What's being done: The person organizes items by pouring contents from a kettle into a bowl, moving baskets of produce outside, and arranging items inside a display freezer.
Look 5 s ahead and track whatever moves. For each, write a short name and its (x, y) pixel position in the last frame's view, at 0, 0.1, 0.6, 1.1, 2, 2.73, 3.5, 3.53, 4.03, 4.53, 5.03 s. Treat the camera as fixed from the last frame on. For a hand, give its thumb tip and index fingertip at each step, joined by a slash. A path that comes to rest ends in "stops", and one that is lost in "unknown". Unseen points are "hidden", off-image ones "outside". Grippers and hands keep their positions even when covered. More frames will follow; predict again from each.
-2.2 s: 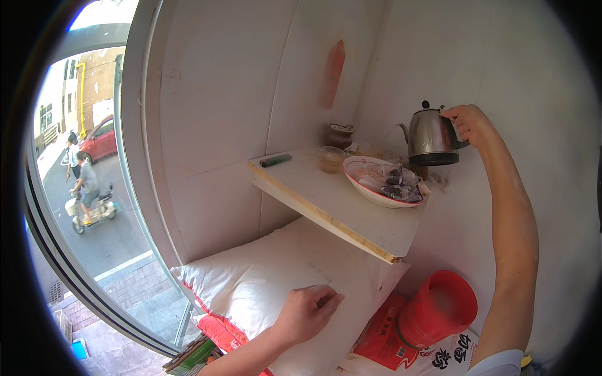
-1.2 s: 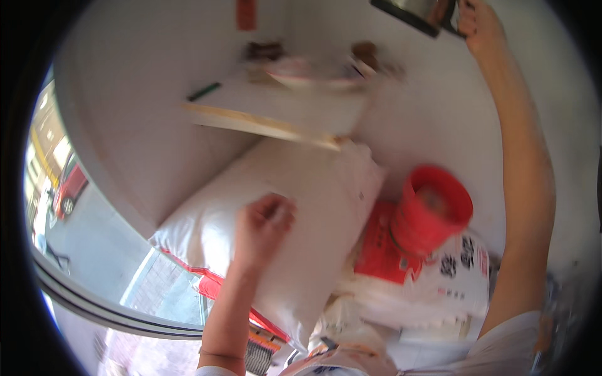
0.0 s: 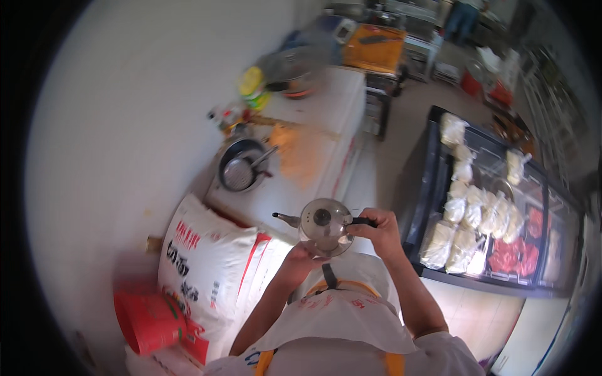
steel kettle: (325, 227) (338, 216) (385, 132) (418, 102) (466, 96) (505, 102) (525, 161) stops
left hand: (318, 264)/(319, 245) (328, 246)/(333, 226) (366, 130)/(380, 126) (403, 85)/(414, 92) (424, 94)/(421, 93) (447, 64)/(446, 65) (456, 53)/(453, 51) (456, 53)/(454, 51) (468, 56)/(465, 53) (487, 73)/(487, 72) (478, 84)/(479, 86)
right hand: (350, 229)/(354, 231) (366, 220)/(369, 222) (404, 137)/(411, 136) (426, 99)/(423, 107) (464, 88)/(460, 90) (503, 94)/(499, 96) (526, 150)/(523, 151) (525, 151)/(523, 152) (498, 116)/(497, 121) (448, 88)/(446, 89) (425, 83)/(427, 82)

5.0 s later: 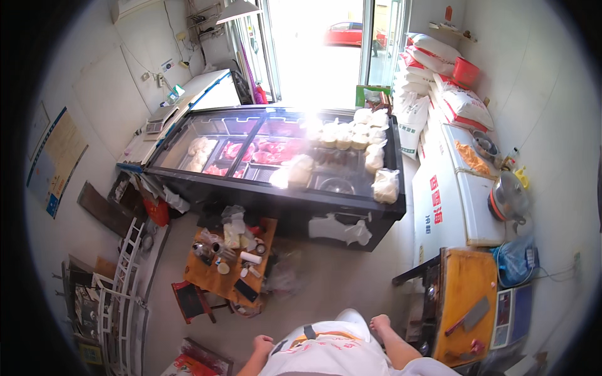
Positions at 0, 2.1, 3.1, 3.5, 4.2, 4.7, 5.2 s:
left hand: (273, 345)/(272, 341) (401, 190)/(396, 197) (386, 105)/(390, 114) (364, 109)/(362, 112) (317, 83)/(317, 85) (308, 94)/(308, 97) (292, 74)/(293, 75)
right hand: (373, 319)/(371, 321) (410, 183)/(408, 188) (401, 129)/(403, 132) (395, 117)/(397, 120) (364, 103)/(367, 108) (346, 80)/(347, 82) (336, 79)/(338, 83)

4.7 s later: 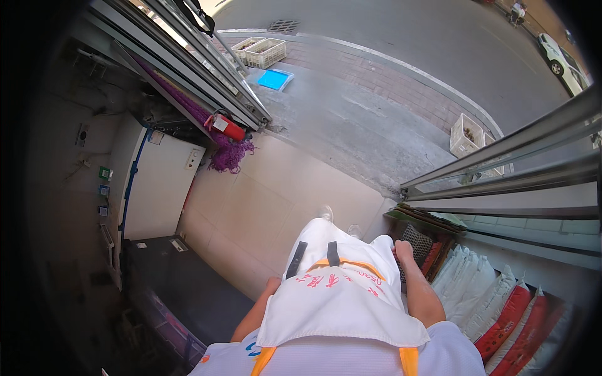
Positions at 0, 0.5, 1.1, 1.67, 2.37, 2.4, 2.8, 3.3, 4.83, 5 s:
left hand: (282, 277)/(282, 279) (266, 178)/(267, 181) (278, 172)/(278, 177) (290, 128)/(291, 132) (313, 60)/(312, 62) (315, 61)/(315, 62) (352, 65)/(351, 66) (396, 61)/(396, 61) (480, 79)/(479, 78) (482, 90)/(481, 88)
right hand: (397, 243)/(395, 249) (382, 216)/(383, 224) (380, 155)/(385, 163) (383, 138)/(385, 146) (384, 110)/(384, 120) (383, 111)/(383, 121) (399, 111)/(400, 118) (429, 113)/(428, 114) (463, 125)/(462, 126) (463, 133)/(461, 135)

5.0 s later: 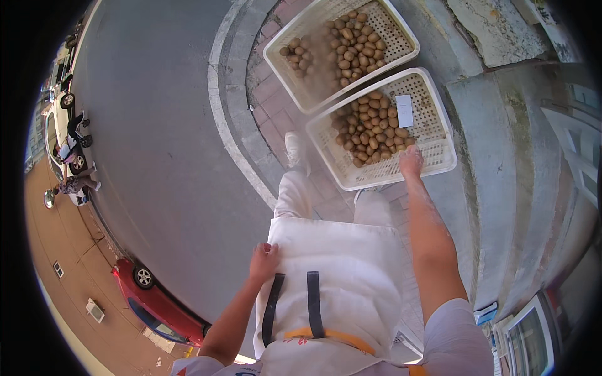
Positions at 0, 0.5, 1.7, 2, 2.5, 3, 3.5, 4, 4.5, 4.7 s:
white paper price card: (404, 111) (404, 111) (468, 62) stops
white plastic crate with yellow lettering: (381, 131) (381, 131) (382, 131) (371, 150) (383, 198) (337, 161) (255, 96) (257, 95) (258, 86) (260, 87)
left hand: (276, 249)/(268, 250) (277, 212)/(258, 195) (421, 139)/(419, 140) (378, 159)/(378, 168) (415, 233)/(401, 260) (350, 257)/(294, 255) (211, 91)/(175, 96) (319, 52)/(259, 35) (366, 35)/(308, 13) (381, 33)/(316, 10)
right hand: (400, 151)/(407, 150) (399, 116)/(415, 115) (474, 81)/(471, 83) (447, 135)/(441, 137) (467, 210)/(450, 205) (451, 240)/(434, 219) (297, 180)/(283, 169) (274, 169)/(263, 155) (282, 160)/(273, 149) (290, 157)/(280, 145)

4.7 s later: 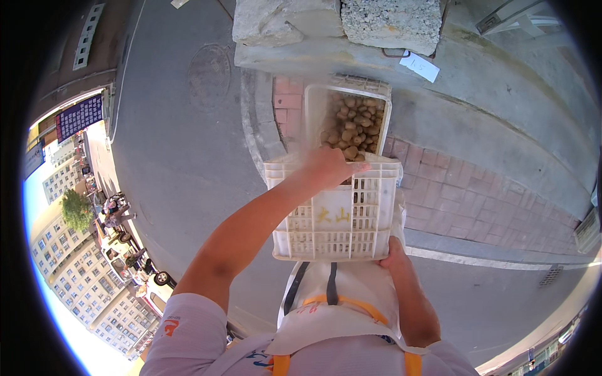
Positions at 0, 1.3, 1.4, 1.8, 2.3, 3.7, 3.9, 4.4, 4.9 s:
white paper price card: (420, 66) (420, 66) (420, 66) (420, 66) (420, 66) (420, 66) (417, 66) (454, 168) (467, 208)
white plastic crate with yellow lettering: (334, 207) (332, 208) (332, 204) (330, 211) (321, 215) (322, 304) (324, 297) (329, 264) (333, 267)
left hand: (370, 170)/(332, 177) (368, 177)/(327, 192) (369, 178)/(327, 193) (368, 188)/(326, 200) (362, 223)/(319, 237) (301, 316)/(304, 324) (306, 321)/(309, 326) (314, 296)/(312, 299) (327, 299)/(318, 295)
right hand: (382, 233)/(371, 230) (382, 238)/(373, 235) (381, 236)/(370, 233) (381, 238)/(370, 237) (374, 250)/(368, 248) (439, 109)/(450, 106) (430, 72)/(443, 73) (459, 170)/(462, 167) (472, 196)/(471, 193)

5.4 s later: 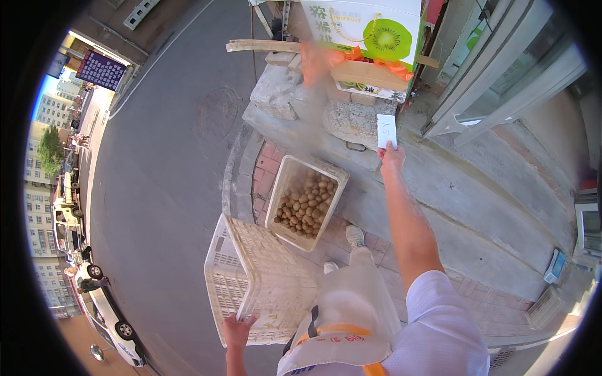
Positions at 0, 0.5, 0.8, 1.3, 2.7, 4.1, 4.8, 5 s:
white paper price card: (387, 132) (389, 108) (389, 108) (389, 108) hidden hidden hidden hidden
white plastic crate with yellow lettering: (262, 280) (253, 274) (280, 273) (395, 343) (524, 374) hidden hidden hidden
left hand: (257, 316)/(248, 315) (253, 303)/(238, 312) (268, 288)/(251, 287) (391, 344)/(380, 331) outside/(520, 374) (550, 310)/(548, 311) unknown
right hand: (389, 141)/(389, 144) (388, 205)/(387, 209) (399, 294)/(393, 298) (360, 362)/(355, 361) outside unknown

